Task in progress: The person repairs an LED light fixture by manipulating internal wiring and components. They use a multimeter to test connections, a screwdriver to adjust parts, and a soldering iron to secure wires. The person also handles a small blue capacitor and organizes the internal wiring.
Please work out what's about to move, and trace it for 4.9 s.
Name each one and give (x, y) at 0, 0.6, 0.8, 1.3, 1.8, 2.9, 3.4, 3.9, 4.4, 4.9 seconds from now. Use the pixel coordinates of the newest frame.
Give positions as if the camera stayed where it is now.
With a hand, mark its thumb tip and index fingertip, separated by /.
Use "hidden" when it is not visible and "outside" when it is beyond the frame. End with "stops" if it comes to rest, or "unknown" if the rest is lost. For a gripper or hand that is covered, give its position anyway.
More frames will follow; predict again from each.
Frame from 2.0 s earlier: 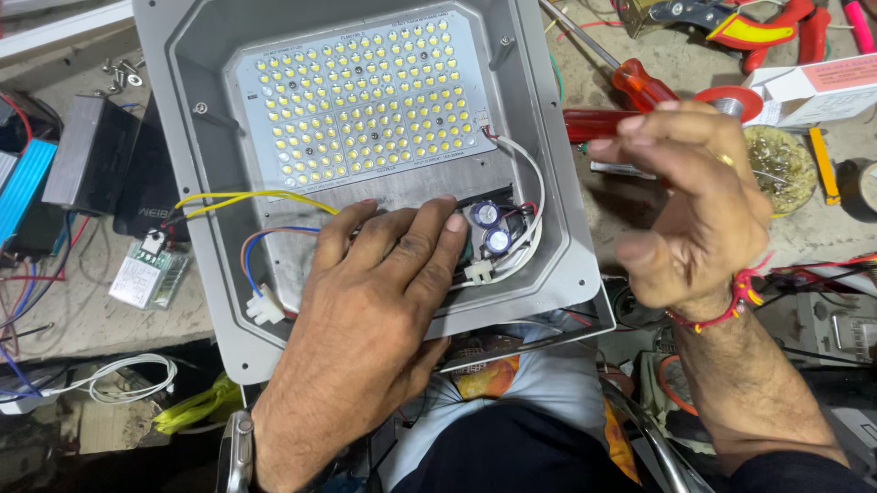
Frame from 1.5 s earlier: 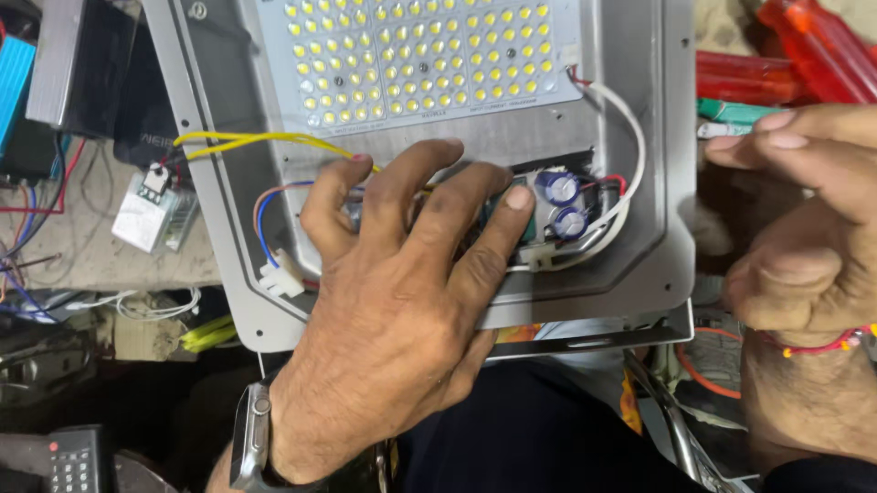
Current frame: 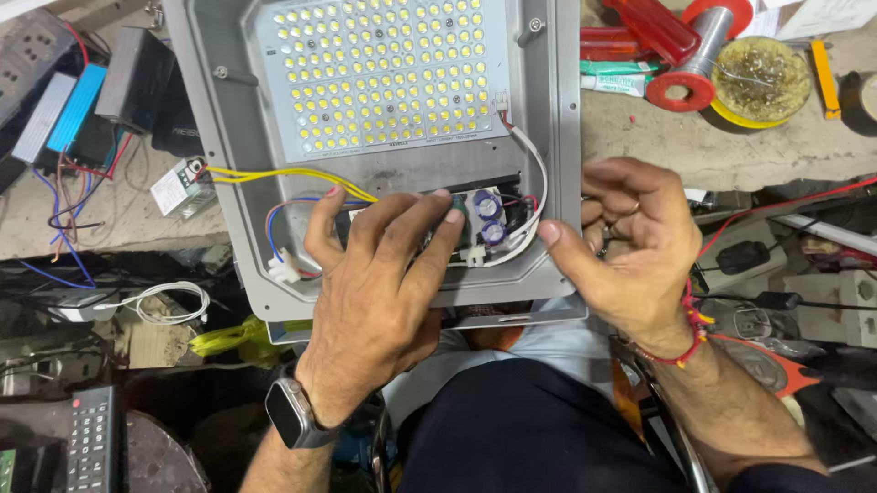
grey LED floodlight fixture: (395, 130) (390, 132) (395, 136) (407, 132) (394, 134) (382, 157) (376, 159) (384, 163) (390, 163) (405, 146)
LED driver board with blue capacitors: (438, 226) (402, 205) (394, 207) (377, 212) (389, 205) (394, 228) (390, 226) (389, 224) (411, 209) (429, 216)
left hand: (418, 295)/(455, 217) (474, 281)/(442, 213) (473, 291)/(443, 215) (434, 256)/(443, 222) (420, 256)/(440, 220) (409, 259)/(435, 203) (415, 266)/(430, 207) (415, 273)/(428, 206) (429, 298)/(424, 195) (434, 299)/(431, 198)
right hand: (551, 227)/(600, 169) (541, 238)/(588, 202) (547, 234)/(593, 197) (542, 224)/(589, 188) (558, 210)/(595, 183) (493, 249)/(498, 183) (479, 240)/(465, 187) (486, 231)/(473, 180) (493, 214)/(475, 167) (502, 214)/(481, 188)

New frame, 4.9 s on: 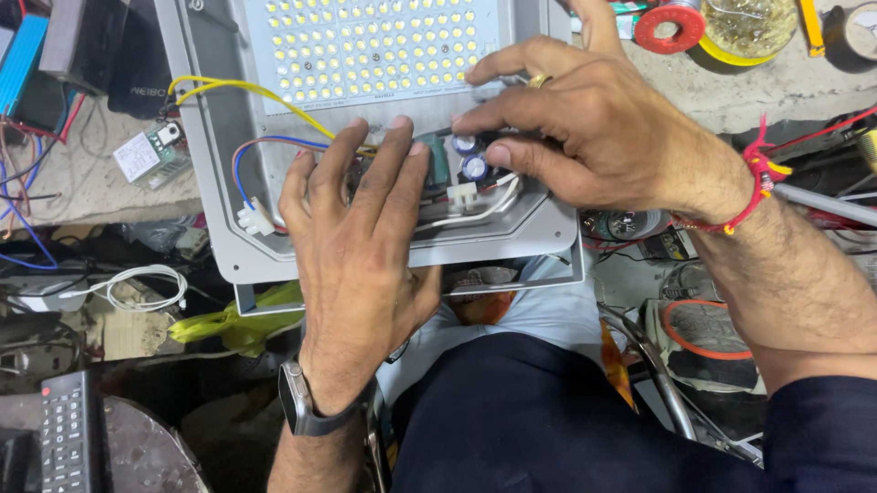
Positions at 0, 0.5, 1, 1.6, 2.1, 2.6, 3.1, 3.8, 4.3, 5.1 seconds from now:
grey LED floodlight fixture: (384, 89) (373, 80) (358, 73) (377, 76) (384, 91) (349, 80) (369, 87) (377, 80) (372, 83) (374, 73)
LED driver board with blue capacitors: (418, 164) (410, 166) (397, 149) (339, 163) (346, 164) (346, 164) (374, 160) (383, 146) (389, 152) (390, 150)
left hand: (426, 259)/(417, 147) (415, 253)/(418, 162) (408, 221)/(419, 162) (414, 234)/(409, 189) (403, 260)/(395, 226) (399, 231)/(385, 203) (404, 233)/(391, 207) (457, 226)/(442, 195) (460, 238)/(449, 204) (476, 246)/(434, 178)
right hand: (494, 161)/(471, 133) (527, 116)/(516, 74) (549, 137)/(580, 83) (561, 134)/(586, 95) (542, 126)/(577, 87) (459, 238)/(477, 183) (471, 217)/(479, 179) (517, 234)/(497, 200) (519, 281)/(520, 207) (498, 291)/(516, 195)

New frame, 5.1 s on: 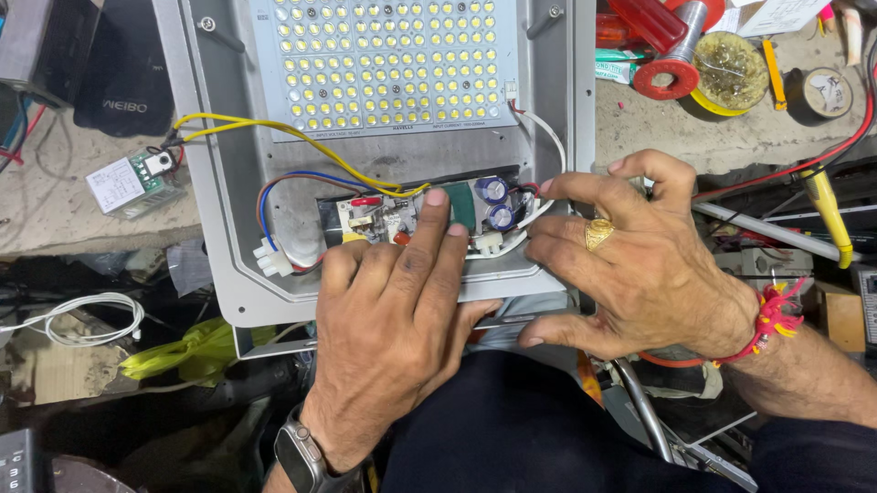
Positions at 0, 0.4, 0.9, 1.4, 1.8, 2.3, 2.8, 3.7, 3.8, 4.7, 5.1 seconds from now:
grey LED floodlight fixture: (395, 116) (392, 117) (398, 113) (396, 114) (388, 103) (382, 106) (385, 100) (407, 107) (401, 105) (413, 108) (424, 109)
LED driver board with blue capacitors: (428, 212) (424, 211) (435, 203) (434, 207) (426, 206) (428, 209) (439, 204) (448, 204) (450, 200) (446, 194) (440, 192)
left hand: (495, 297)/(455, 228) (492, 296)/(454, 232) (492, 289)/(454, 234) (492, 294)/(452, 234) (503, 319)/(447, 229) (474, 222)/(456, 174) (468, 224)/(453, 173) (469, 216)/(453, 165) (468, 214)/(454, 159) (453, 214)/(434, 165) (450, 206)/(430, 160)
right hand: (518, 345)/(534, 245) (523, 340)/(542, 254) (566, 148)/(585, 134) (513, 182)/(511, 159) (505, 179)/(503, 149) (506, 174)/(507, 158) (536, 173)/(539, 130) (566, 281)/(610, 234) (564, 281)/(607, 238) (564, 300)/(613, 248) (570, 304)/(613, 247)

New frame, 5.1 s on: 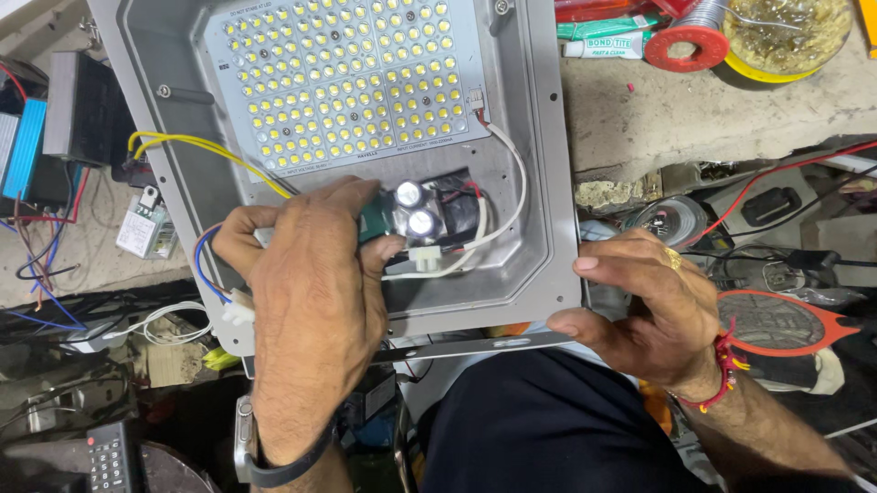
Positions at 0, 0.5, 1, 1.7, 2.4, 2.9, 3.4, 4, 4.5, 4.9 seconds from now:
grey LED floodlight fixture: (356, 137) (348, 142) (331, 147) (338, 147) (326, 155) (315, 151) (329, 168) (334, 182) (324, 195) (319, 182)
LED driver board with blue capacitors: (370, 222) (382, 229) (377, 227) (386, 226) (379, 228) (376, 230) (376, 213) (389, 203) (385, 210) (382, 203)
yellow soldering iron: hidden hidden outside outside (834, 211) outside (863, 52) (857, 63) (508, 200) (534, 153)
left hand: (396, 230)/(366, 188) (418, 246)/(389, 196) (413, 243)/(389, 201) (420, 242)/(404, 201) (421, 250)/(394, 202) (417, 257)/(395, 193) (415, 235)/(391, 197) (405, 199)/(385, 196) (406, 208)/(379, 196) (406, 210)/(376, 196)
right hand: (550, 322)/(591, 257) (650, 304)/(668, 232) outside outside outside outside (856, 229)/outside (811, 230)/outside (494, 276)/(476, 217) (488, 250)/(520, 159)

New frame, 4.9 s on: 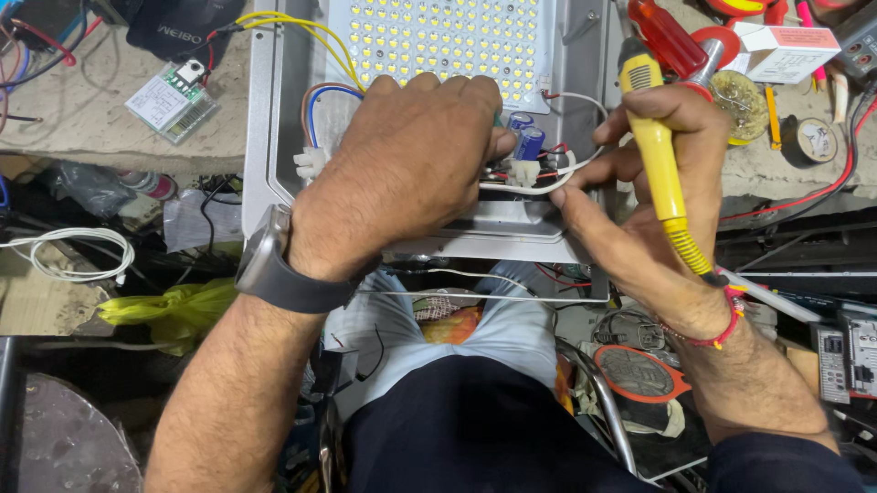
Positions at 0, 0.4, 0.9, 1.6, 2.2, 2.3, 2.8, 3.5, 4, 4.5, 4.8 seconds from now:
grey LED floodlight fixture: (438, 96) (434, 95) (437, 102) (439, 66) (438, 73) (437, 69) (444, 65) (444, 42) (468, 38) (476, 65) (482, 75)
LED driver board with blue capacitors: (480, 134) (477, 136) (481, 135) (484, 144) (468, 155) (469, 152) (473, 160) (468, 135) (473, 143) (473, 155) (480, 168)
yellow soldering iron: (647, 110) (652, 93) (658, 96) (860, 78) (748, 239) (750, 184) (649, 147) (649, 56) (687, 91) (729, 221) (651, 247)
left hand: (504, 144)/(472, 130) (510, 143)/(495, 128) (501, 210)/(501, 111) (475, 188)/(519, 113) (468, 162)/(513, 126) (471, 162)/(511, 128) (475, 199)/(515, 129) (481, 165)/(560, 122) (485, 194)/(541, 140) (482, 210)/(546, 136) (485, 214)/(550, 144)
right hand: (563, 195)/(639, 110) (559, 180)/(645, 96) (556, 169)/(642, 83) (803, 198)/(861, 142) (782, 264)/(871, 234) (758, 260)/(864, 232) (559, 200)/(629, 144) (531, 134)/outside (570, 133)/(691, 5) (598, 267)/(755, 240) (525, 290)/(666, 266)

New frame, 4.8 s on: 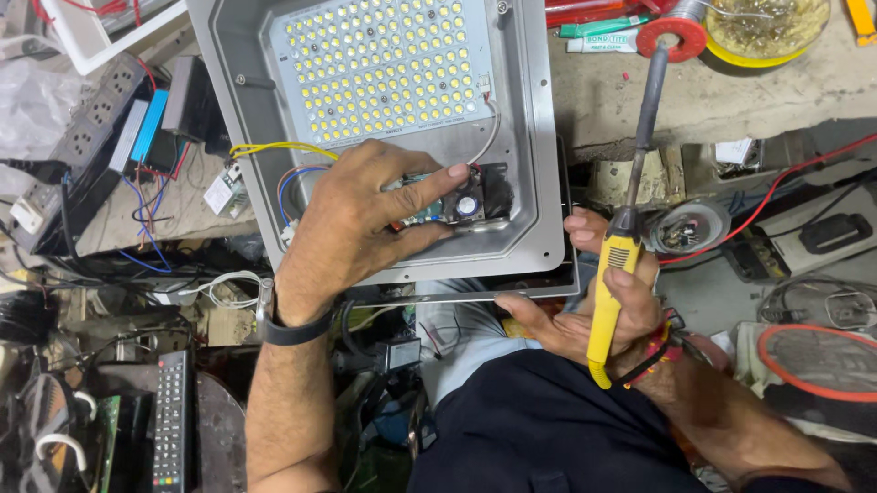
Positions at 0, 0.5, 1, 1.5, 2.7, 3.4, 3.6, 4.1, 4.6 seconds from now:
grey LED floodlight fixture: (395, 120) (379, 131) (369, 137) (392, 131) (392, 128) (387, 126) stops
LED driver board with blue capacitors: (418, 203) (403, 199) (394, 204) (410, 195) (404, 182) (404, 174) (397, 165) (397, 165) (403, 177)
yellow soldering iron: (622, 246) (619, 246) (630, 228) (636, 231) (638, 231) (629, 232) (631, 233) (638, 230) (638, 228)
left hand: (446, 237)/(470, 169) (434, 228)/(468, 164) (422, 231)/(452, 166) (437, 217)/(467, 171) (424, 197)/(458, 170) (433, 195)/(457, 162) (429, 184)/(452, 152) (425, 186)/(451, 152) (423, 192)/(456, 161)
right hand: (508, 301)/(614, 277) (507, 296)/(602, 277) (518, 292)/(610, 265) (524, 284)/(612, 263) (537, 283)/(611, 261) (530, 282)/(602, 262) (532, 282)/(603, 263) (537, 282)/(610, 254) (531, 279)/(610, 260)

